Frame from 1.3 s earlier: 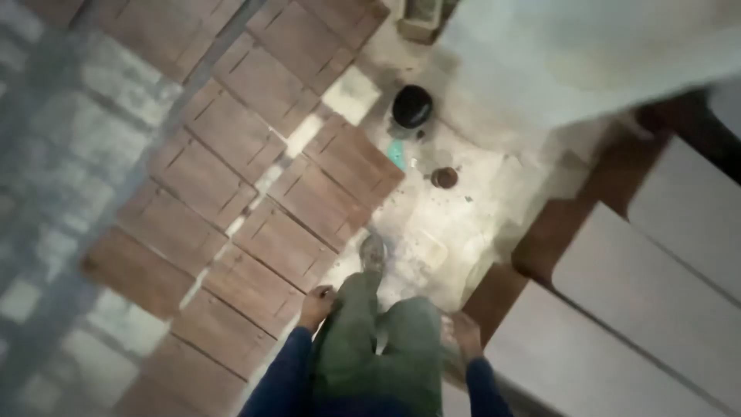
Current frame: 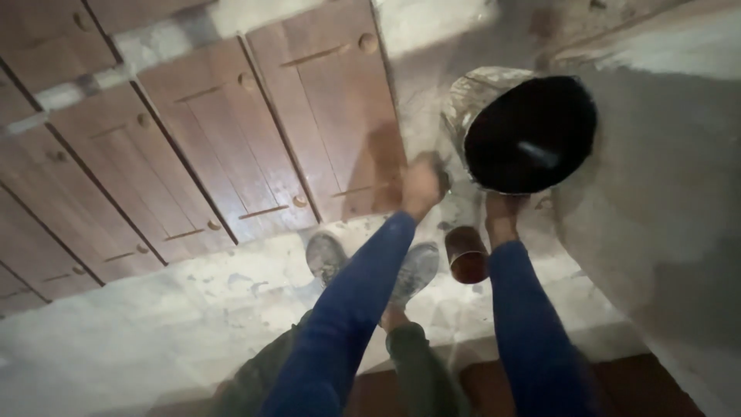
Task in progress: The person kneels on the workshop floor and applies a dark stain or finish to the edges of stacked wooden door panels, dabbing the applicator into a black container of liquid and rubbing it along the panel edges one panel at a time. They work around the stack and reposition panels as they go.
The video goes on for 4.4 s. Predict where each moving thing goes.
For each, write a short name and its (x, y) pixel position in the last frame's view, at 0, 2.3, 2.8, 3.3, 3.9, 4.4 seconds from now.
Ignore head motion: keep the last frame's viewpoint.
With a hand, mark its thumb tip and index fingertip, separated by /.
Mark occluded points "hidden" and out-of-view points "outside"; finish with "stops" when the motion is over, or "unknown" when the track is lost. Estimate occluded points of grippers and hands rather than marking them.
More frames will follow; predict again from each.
black metal can of stain: (523, 133) outside outside outside outside outside
left hand: (443, 175)/(438, 166) outside unknown

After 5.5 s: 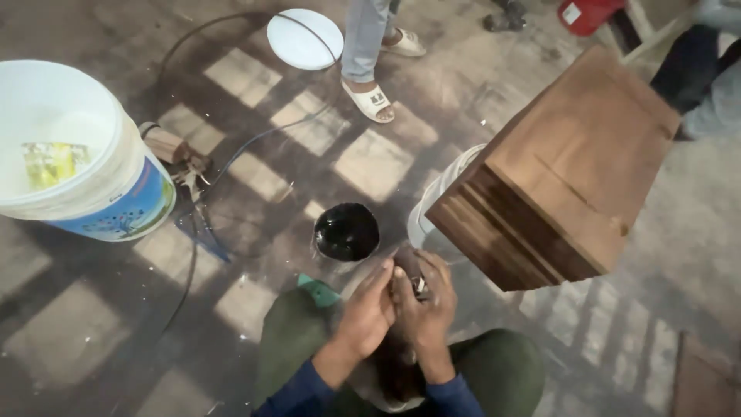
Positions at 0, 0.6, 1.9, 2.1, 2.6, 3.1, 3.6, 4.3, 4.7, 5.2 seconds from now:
small brown-stained rag: (409, 269) (363, 263) (398, 332) (403, 343) (409, 345) (403, 331) (394, 333) (404, 341) (406, 332) (401, 327)
left hand: (382, 266)/(399, 260) (350, 254)/(364, 250) (383, 321)/(396, 311) (381, 334)/(392, 319) (400, 348)/(409, 328) (388, 342)/(393, 324) (386, 331)/(391, 321) (398, 345)/(403, 336) (396, 333)/(399, 323) (399, 338)/(403, 323)
right hand: (401, 269)/(414, 252) (382, 268)/(381, 251) (417, 328)/(416, 325) (426, 341)/(424, 335) (427, 335)/(421, 329) (431, 322)/(422, 315) (429, 334)/(423, 332) (419, 320)/(415, 333) (426, 322)/(431, 318) (407, 337)/(410, 324)

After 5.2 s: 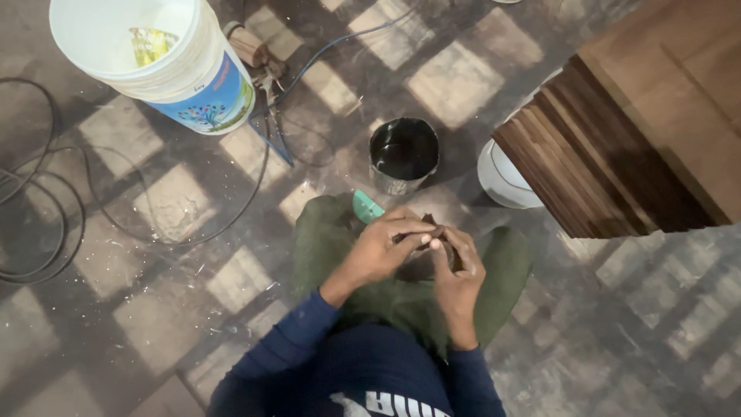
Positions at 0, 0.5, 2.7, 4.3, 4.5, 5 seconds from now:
small brown-stained rag: (430, 231) (424, 224) (386, 120) (423, 172) (501, 172) (546, 128)
left hand: (424, 238)/(432, 225) (417, 230)/(408, 198) (387, 120)/(387, 115) (431, 180)/(422, 164) (501, 161)/(504, 151) (544, 117)/(545, 114)
right hand: (436, 243)/(442, 232) (432, 242)/(440, 234) (463, 317)/(454, 329) (510, 313)/(508, 318) (544, 301)/(548, 298) (519, 282)/(529, 278)

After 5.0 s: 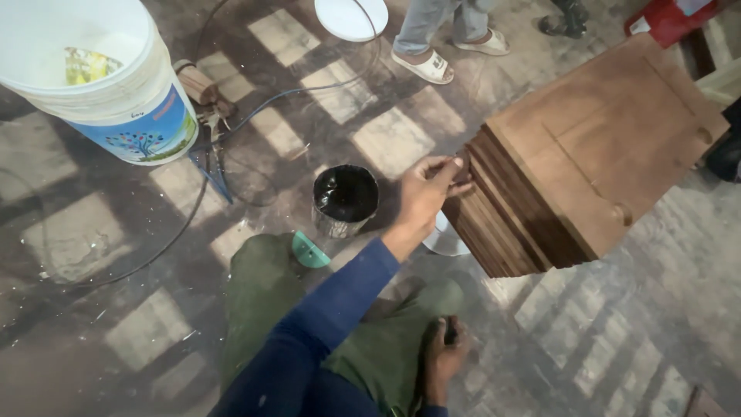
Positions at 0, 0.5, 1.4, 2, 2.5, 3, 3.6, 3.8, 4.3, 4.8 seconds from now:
small brown-stained rag: (457, 173) (463, 186) (450, 171) (457, 175) (462, 181) (453, 172) (477, 209) (447, 170) (524, 270) (480, 223)
left hand: (456, 163)/(457, 161) (468, 177)/(469, 179) (449, 160)/(452, 152) (458, 162)/(464, 156) (463, 168)/(468, 169) (451, 157)/(455, 161) (476, 199)/(481, 195) (449, 158)/(454, 158) (533, 259)/(532, 261) (481, 210)/(481, 210)

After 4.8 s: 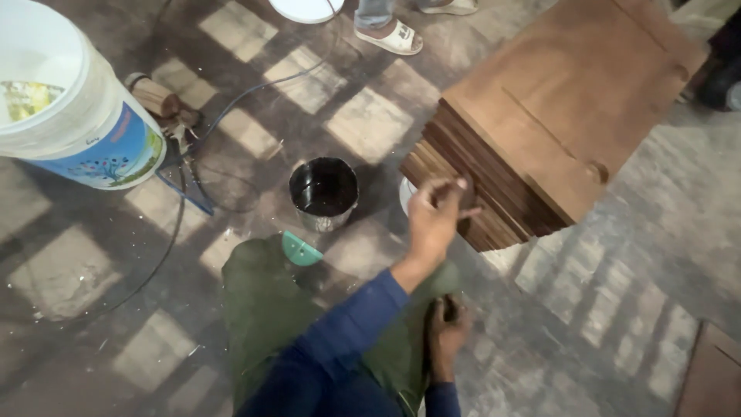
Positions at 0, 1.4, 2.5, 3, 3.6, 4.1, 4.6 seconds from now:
small brown-stained rag: (462, 196) (531, 272) (470, 195) (497, 228) (462, 193) (432, 160) (440, 162)
left hand: (460, 182)/(462, 182) (530, 264)/(531, 264) (473, 183)/(477, 180) (494, 209)/(492, 213) (458, 177)/(463, 181) (430, 145)/(434, 145) (435, 146)/(437, 149)

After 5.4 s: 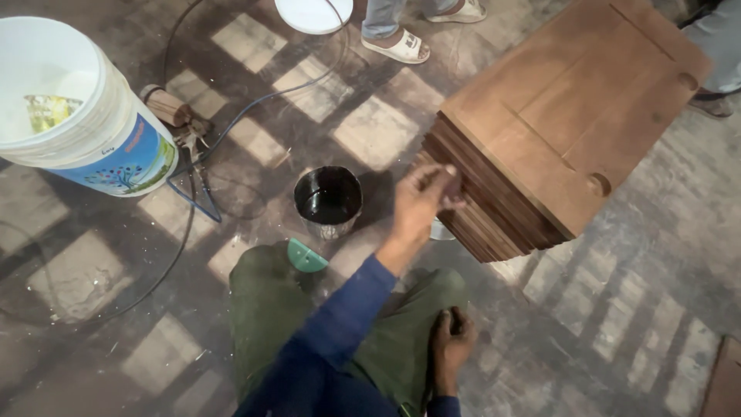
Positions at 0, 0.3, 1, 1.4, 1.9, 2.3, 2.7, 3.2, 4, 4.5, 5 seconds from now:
small brown-stained rag: (450, 185) (440, 201) (442, 188) (473, 225) (421, 163) (472, 227) (437, 189) (490, 255) (446, 193) (444, 193) (484, 236)
left hand: (446, 173)/(451, 169) (436, 191)/(438, 191) (439, 175)/(440, 176) (475, 212)/(475, 212) (416, 150)/(418, 152) (469, 211)/(470, 211) (434, 181)/(435, 179) (492, 239)/(494, 241) (440, 180)/(440, 186) (439, 179)/(439, 184) (480, 218)/(479, 223)

